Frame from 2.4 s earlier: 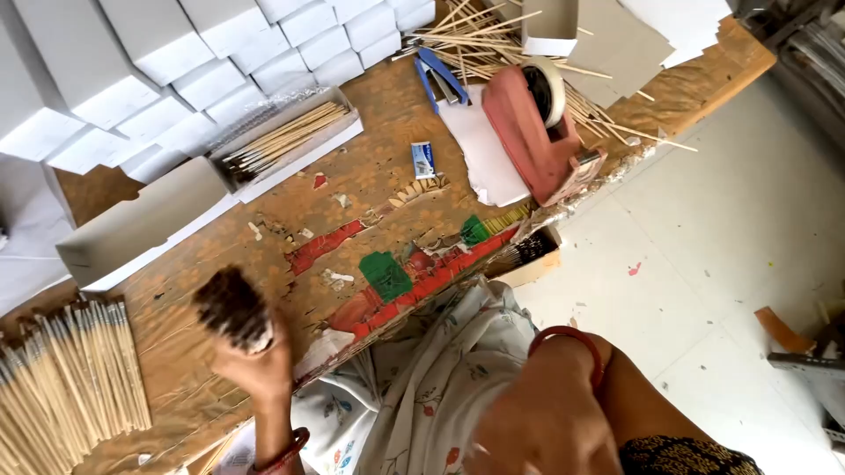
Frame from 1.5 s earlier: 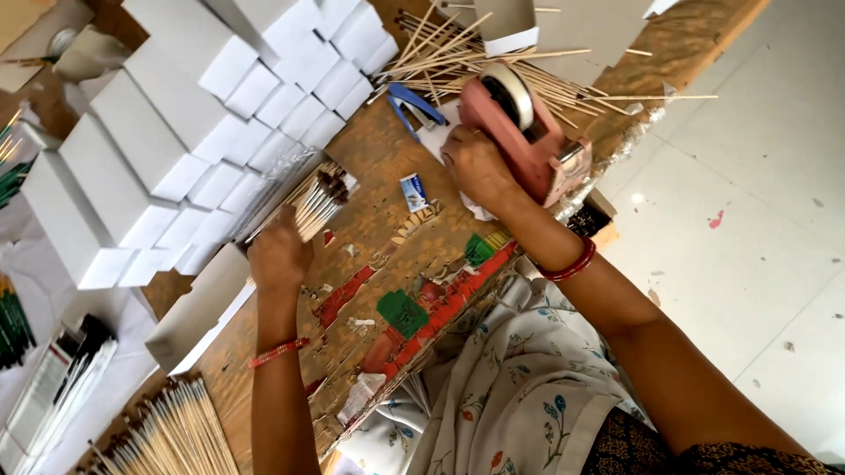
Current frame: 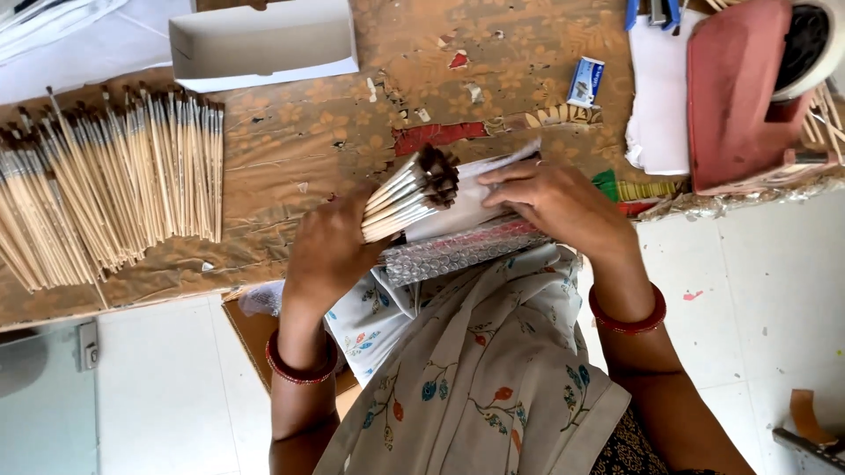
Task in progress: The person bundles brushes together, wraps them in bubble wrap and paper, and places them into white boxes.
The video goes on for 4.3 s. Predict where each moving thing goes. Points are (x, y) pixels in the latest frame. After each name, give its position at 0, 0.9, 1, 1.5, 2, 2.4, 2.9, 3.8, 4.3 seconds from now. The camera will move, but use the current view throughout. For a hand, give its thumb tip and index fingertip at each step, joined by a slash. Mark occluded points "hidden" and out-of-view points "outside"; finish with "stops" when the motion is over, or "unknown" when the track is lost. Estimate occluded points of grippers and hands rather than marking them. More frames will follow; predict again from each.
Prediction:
bundle of wooden paintbrushes: (393, 202) (444, 204) (454, 201) (445, 212) (444, 210) (453, 205) (450, 217) hidden hidden
white cardboard box with brushes: (456, 215) (450, 212) (453, 208) (437, 218) (454, 216) (455, 212) (455, 223) (440, 214) (443, 209)
bubble wrap sheet: (459, 251) (483, 242) (483, 242) (483, 242) (458, 264) (470, 259) stops
white paper sheet: (657, 99) (657, 99) (657, 99) (657, 99) (657, 99) (657, 99) (631, 108) (442, 211) (453, 206)
left hand: (380, 233)/(378, 198) (457, 236)/(448, 178) (463, 234)/(454, 171) (454, 233)/(452, 181) (397, 215)/(365, 166) (448, 231)/(460, 198) (404, 212)/(407, 182) (440, 234)/(431, 192) (442, 221)/(432, 178)
right hand: (504, 203)/(493, 204) (550, 181)/(545, 172) (538, 187)/(538, 176) (483, 219)/(476, 181) (511, 218)/(531, 143) outside (639, 93)/(633, 88) (433, 226)/(422, 196) (488, 198)/(487, 157)

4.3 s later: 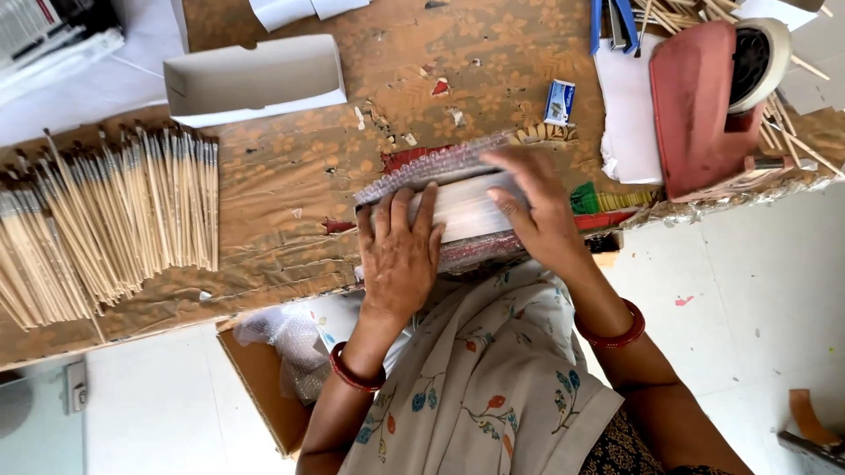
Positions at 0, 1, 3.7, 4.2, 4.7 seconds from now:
white cardboard box with brushes: (442, 211) (460, 215) hidden hidden (447, 253)
white cardboard box lid: (255, 80) (255, 80) hidden hidden (410, 248)
bubble wrap sheet: (436, 165) (459, 212) hidden hidden hidden
left hand: (442, 224)/(430, 183) (406, 217)/(397, 192) unknown
right hand: (485, 200)/(482, 161) (494, 220)/(479, 185) unknown

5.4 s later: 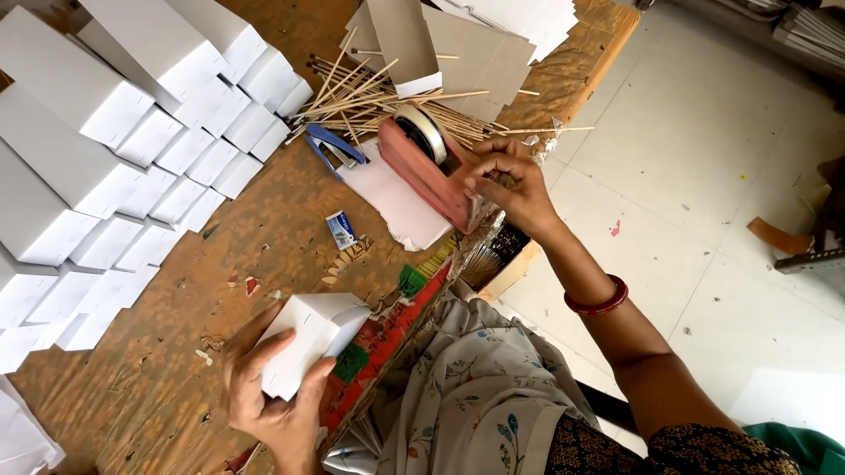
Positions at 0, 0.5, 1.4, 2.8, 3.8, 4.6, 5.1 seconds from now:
white cardboard box with brushes: (312, 343) (361, 324) (345, 329) (391, 301) (390, 285) (365, 331) (345, 334)
white cardboard box lid: (312, 343) (361, 324) (345, 329) (391, 301) (390, 285) (365, 331) (345, 334)
left hand: (336, 347)/(285, 328) (399, 333)/(365, 321) (347, 402)/(334, 352) (378, 345)/(367, 341) (385, 334)/(345, 314) (374, 355)/(334, 311) (374, 347)/(347, 334)
right hand: (469, 183)/(471, 180) (489, 220)/(497, 218) (394, 322)/(396, 288) (495, 208)/(503, 208) (401, 309)/(409, 307) (393, 351)/(371, 287) (398, 299)/(383, 270)

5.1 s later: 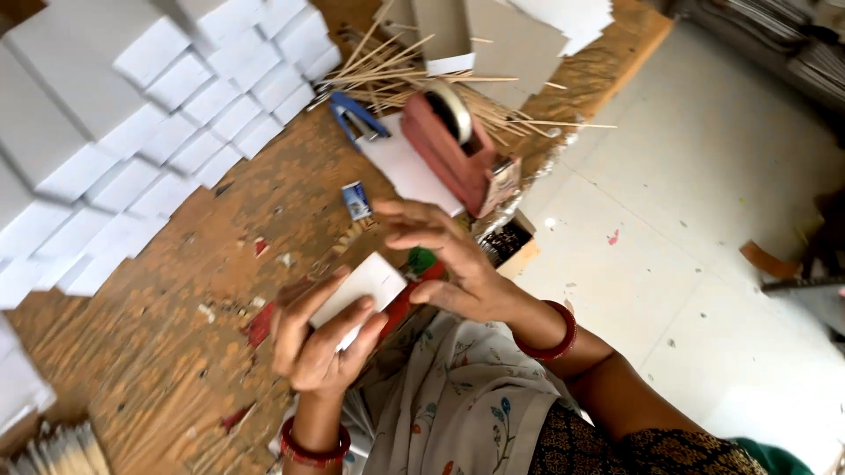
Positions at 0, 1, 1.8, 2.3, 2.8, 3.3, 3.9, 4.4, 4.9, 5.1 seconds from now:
white cardboard box with brushes: (359, 301) (383, 285) (376, 262) (376, 289) (407, 269) (400, 266) (393, 277) (401, 271) (219, 269) (40, 92)
white cardboard box lid: (359, 301) (383, 285) (376, 262) (376, 289) (407, 269) (400, 266) (393, 277) (401, 271) (217, 265) (35, 87)
left hand: (386, 318)/(362, 301) (424, 323)/(396, 305) (373, 308)/(372, 274) (372, 322)/(353, 294) (382, 325)/(371, 320) (384, 319)/(374, 312) (402, 338)/(403, 330) (397, 306)/(360, 276) (282, 310)/(215, 305) (247, 260)/(168, 225)
right hand: (414, 273)/(402, 242) (492, 247)/(499, 244) (410, 273)/(406, 281) (415, 280)/(362, 263) (496, 169)/(502, 165) (513, 199)/(517, 196) (431, 308)/(430, 314) (420, 284)/(426, 277) (316, 249)/(306, 230) (163, 164)/(126, 136)

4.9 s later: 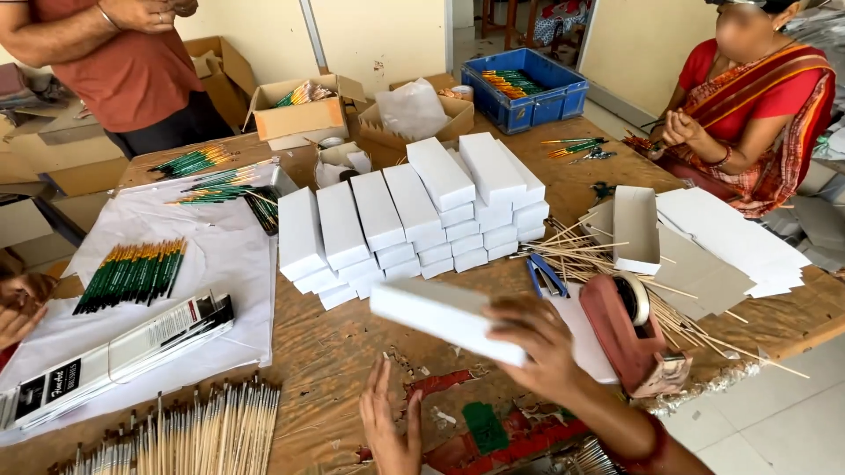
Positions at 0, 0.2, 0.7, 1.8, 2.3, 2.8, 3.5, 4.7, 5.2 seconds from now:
white cardboard box with brushes: (449, 321) (403, 201) (421, 174) (413, 176) stops
white cardboard box lid: (449, 318) (403, 199) (421, 172) (413, 176) stops
single wooden paintbrush: (763, 359) (763, 359) (763, 359) (703, 321) (711, 304) hidden hidden hidden hidden
left hand: (424, 394)/(391, 359) (427, 339)/(403, 290) (427, 223)/(414, 182) unknown
right hand: (481, 353)/(490, 332) (412, 257)/(406, 235) (483, 169)/(497, 152) (726, 330)/(727, 325) (756, 326)/(752, 315) (586, 337)/(577, 334) outside unknown

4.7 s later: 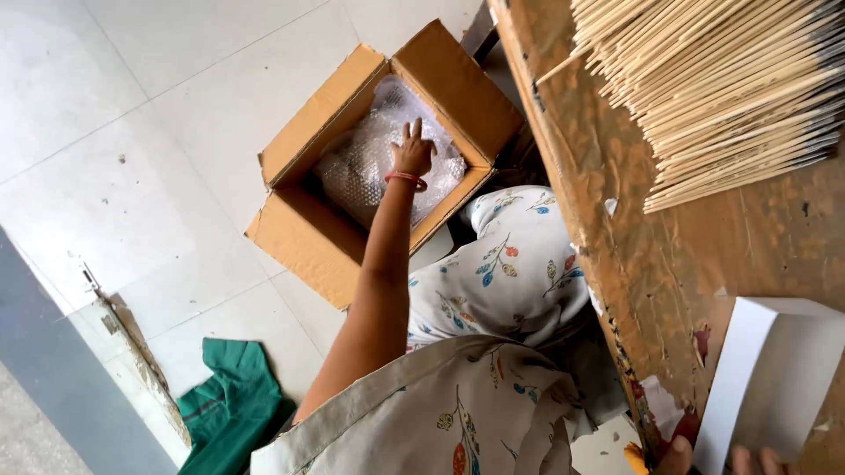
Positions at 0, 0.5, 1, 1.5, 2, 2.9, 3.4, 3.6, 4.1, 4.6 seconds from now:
empty white cardboard box tray: hidden hidden hidden outside (841, 435) (766, 425) (781, 427) (825, 466) (777, 448) (777, 443)
bubble wrap sheet: (383, 165) (388, 160) (412, 138) (489, 273) outside outside outside outside outside outside
left hand: (431, 164)/(437, 151) (408, 179)/(423, 161) (413, 141)/(401, 130) (504, 269)/(514, 253) (797, 415)/outside (699, 425)/(758, 395) (753, 457)/(786, 425) (754, 467)/(800, 432) (745, 462)/(800, 431) (780, 452)/(799, 415)

